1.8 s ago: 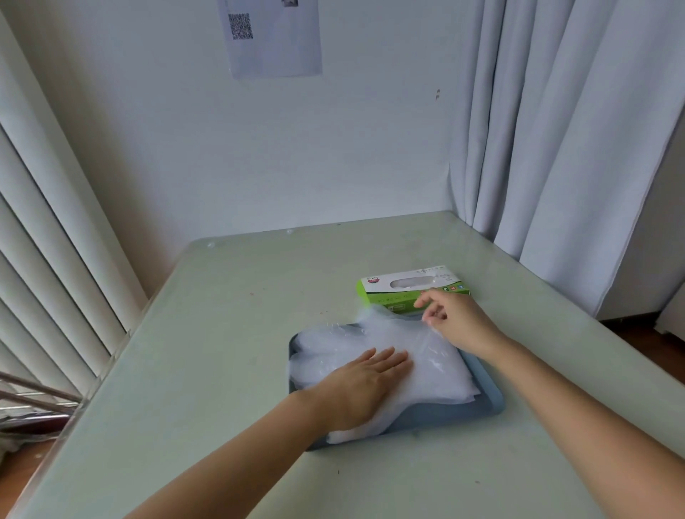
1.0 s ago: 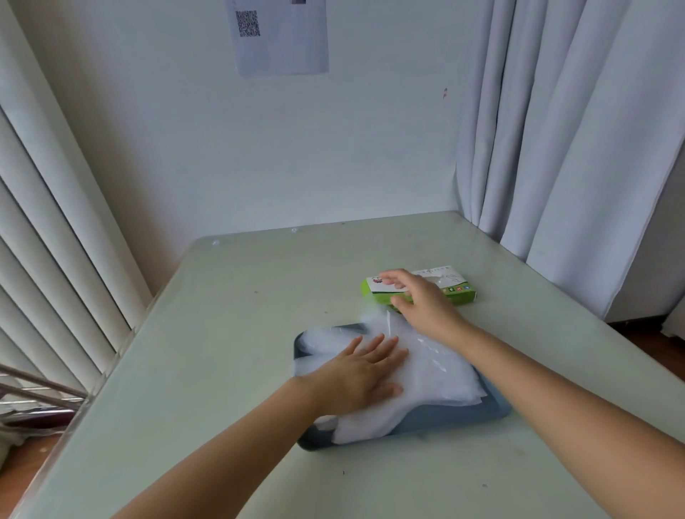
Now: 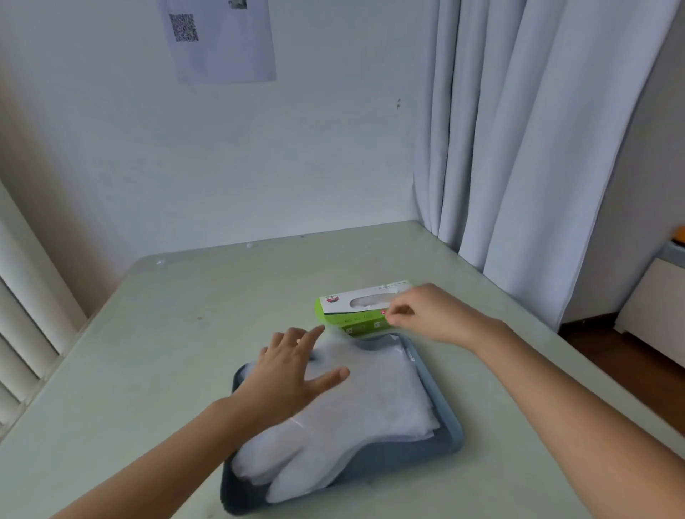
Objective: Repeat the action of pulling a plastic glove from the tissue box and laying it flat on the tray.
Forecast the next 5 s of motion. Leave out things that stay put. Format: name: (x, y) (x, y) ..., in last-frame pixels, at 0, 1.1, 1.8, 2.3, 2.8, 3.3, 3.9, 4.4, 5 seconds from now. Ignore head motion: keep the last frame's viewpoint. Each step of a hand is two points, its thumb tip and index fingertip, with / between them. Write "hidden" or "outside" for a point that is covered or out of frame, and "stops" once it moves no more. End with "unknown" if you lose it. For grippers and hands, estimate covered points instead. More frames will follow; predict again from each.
left hand: (347, 374)/(326, 322) (365, 329)/(344, 310) (365, 327)/(348, 306) stops
right hand: (389, 319)/(387, 322) (357, 302)/(370, 303) (359, 283)/(365, 291) (354, 301)/(357, 297) (362, 285)/(360, 291) (371, 282)/(374, 276) (367, 299)/(365, 298) (368, 269)/(370, 277) (353, 286)/(354, 291)

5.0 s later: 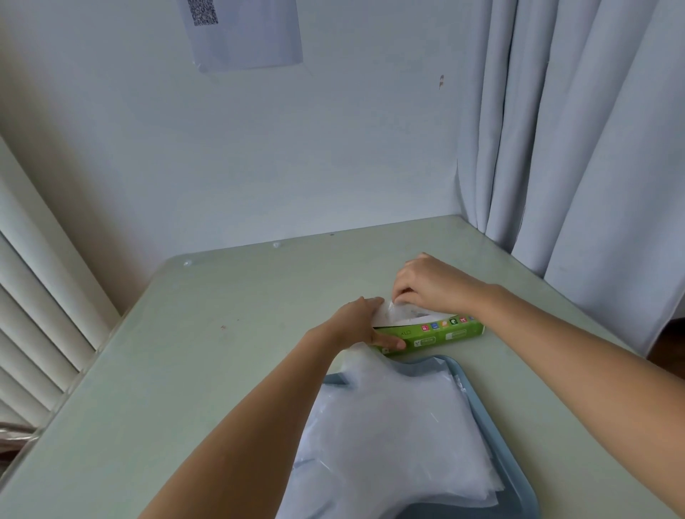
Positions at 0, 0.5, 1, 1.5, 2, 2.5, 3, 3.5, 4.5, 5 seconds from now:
clear plastic glove: (400, 310) (408, 300) (400, 298) (413, 311) (427, 319) (412, 305) (431, 310) (429, 282) (376, 311) (357, 426)
left hand: (403, 345)/(386, 314) (402, 342)/(385, 308) (403, 343)/(385, 316) (403, 347)/(384, 306) (404, 346)/(385, 301) (400, 350)/(399, 306) (398, 347)/(398, 315) (394, 348)/(395, 305) (326, 274)/(423, 296) (322, 434)/(304, 419)
right hand: (390, 298)/(391, 303) (437, 279)/(392, 279) (381, 311)/(367, 281) (393, 285)/(405, 299) (408, 313)/(412, 312) (416, 281)/(412, 291) (414, 315)/(427, 282) (470, 242)/(450, 249) (468, 232)/(439, 251) (440, 399)/(415, 407)

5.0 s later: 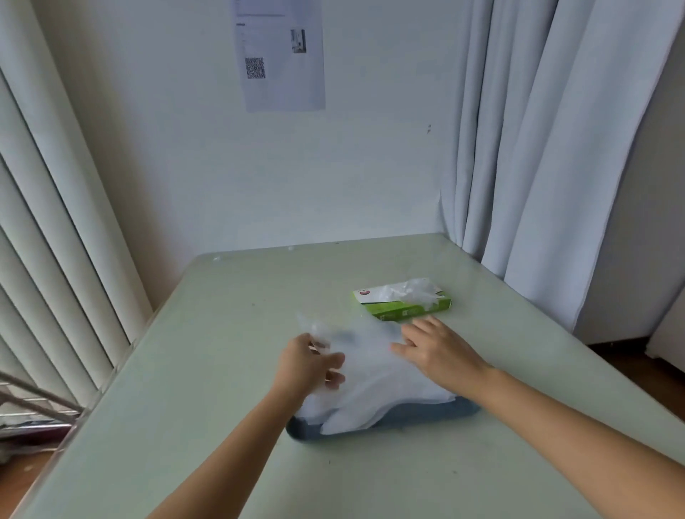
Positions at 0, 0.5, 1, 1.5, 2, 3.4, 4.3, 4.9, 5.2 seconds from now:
clear plastic glove: (364, 353) (362, 371) (385, 362) (369, 373) (372, 380) (372, 380) (372, 380) hidden hidden
clear plastic glove: (412, 290) (412, 290) (412, 290) (412, 290) (412, 290) (434, 219) (399, 274) (384, 331) (375, 368)
left hand: (340, 358)/(327, 351) (315, 333)/(298, 303) (394, 390)/(384, 352) (381, 408)/(357, 350) (368, 309)/(349, 285) (381, 275)/(379, 268) (385, 286)/(377, 293) (363, 334)/(357, 338) (334, 359)/(326, 363)
right hand: (420, 338)/(403, 346) (438, 375)/(427, 370) (421, 388)/(422, 365) (385, 387)/(382, 342) (433, 307)/(427, 282) (448, 176)/(441, 180) (464, 287)/(469, 277) (407, 329)/(406, 330) (408, 344)/(416, 345)

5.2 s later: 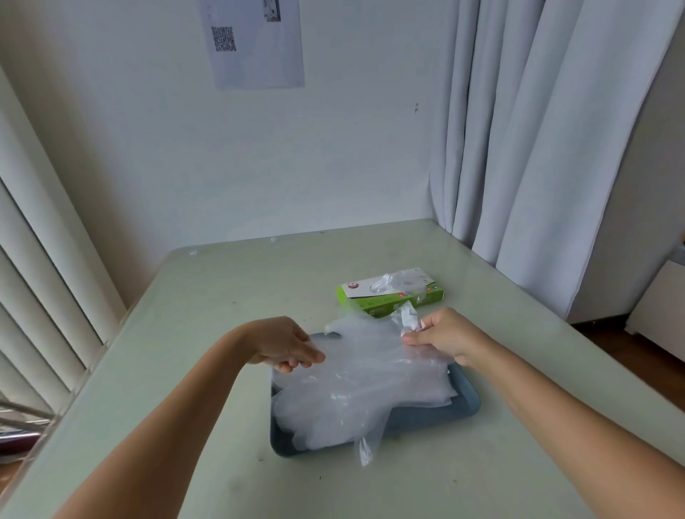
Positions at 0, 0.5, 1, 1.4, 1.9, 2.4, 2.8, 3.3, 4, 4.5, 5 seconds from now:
clear plastic glove: (366, 369) (392, 360) (397, 357) (387, 342) (368, 382) (376, 379) (370, 386) (376, 374) (341, 377) stops
clear plastic glove: hidden hidden hidden hidden hidden hidden hidden (342, 381) (228, 286) (278, 313) (315, 303)
left hand: (322, 362)/(314, 367) (390, 369)/(383, 334) (410, 393)/(389, 363) (421, 369)/(386, 361) (387, 363)/(372, 370) (384, 360)/(379, 363) (377, 352)/(384, 361) (353, 344)/(363, 349) (200, 228)/(215, 248) (284, 262)/(270, 282) (330, 282)/(312, 295)
right hand: (401, 341)/(410, 342) (412, 349)/(417, 345) (406, 343)/(424, 347) (401, 321)/(408, 338) (367, 352)/(378, 348) (394, 320)/(387, 329) (364, 354)/(367, 343) (405, 353)/(394, 349) (353, 374)/(345, 336) (360, 401)/(340, 350) (367, 388)/(343, 370)

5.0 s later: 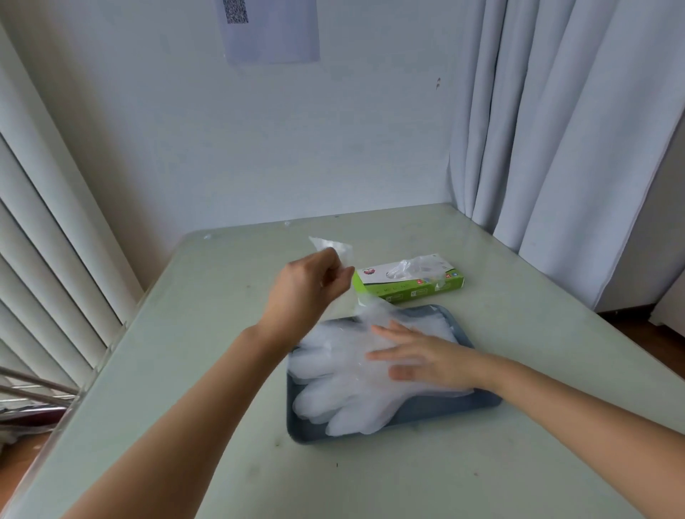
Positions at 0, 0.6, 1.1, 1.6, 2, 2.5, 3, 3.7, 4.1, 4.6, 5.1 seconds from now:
clear plastic glove: (332, 289) (368, 342) (398, 355) (385, 358) (385, 362) stops
clear plastic glove: (414, 268) (414, 268) (414, 268) (414, 268) (414, 268) (414, 268) (410, 265) (409, 264) (419, 247) (427, 208) (417, 218)
left hand: (348, 267)/(329, 281) (422, 397)/(412, 380) (400, 372)/(387, 333) (388, 365)/(375, 329) (395, 384)/(372, 332) (389, 272)/(378, 253) (414, 289)/(392, 262) (416, 289)/(406, 267) (414, 290)/(405, 269) (398, 278)/(391, 257) (359, 224)/(434, 256)
right hand: (385, 376)/(360, 358) (411, 316)/(408, 312) (429, 323)/(419, 311) (402, 368)/(385, 338) (403, 400)/(388, 342) (425, 265)/(453, 264) (407, 268)/(424, 269) (429, 248)/(414, 245) (432, 222)/(417, 224) (451, 153)/(439, 156) (441, 165)/(430, 145)

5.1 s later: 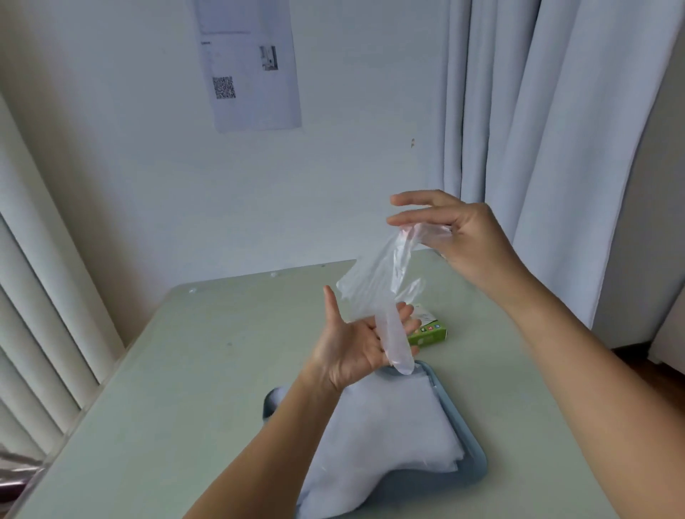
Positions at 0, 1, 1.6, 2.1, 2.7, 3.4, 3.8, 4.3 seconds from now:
clear plastic glove: (383, 284) (349, 421) (385, 414) (359, 417) (362, 436) stops
clear plastic glove: hidden (396, 307) (396, 307) (396, 307) (396, 307) (389, 311) (391, 303) (408, 251)
left hand: (333, 284)/(409, 313) (299, 404)/(289, 386) (381, 432)/(379, 393) (391, 459)/(361, 392) (347, 402)/(316, 376) (386, 343)/(364, 314) (387, 345)/(367, 322) (358, 281)/(375, 298)
right hand: (403, 233)/(389, 217) (400, 389)/(398, 396) (410, 382)/(408, 393) (366, 422)/(359, 384) (380, 394)/(405, 379) (377, 315)/(379, 316) (386, 281)/(384, 288) (425, 225)/(406, 236)

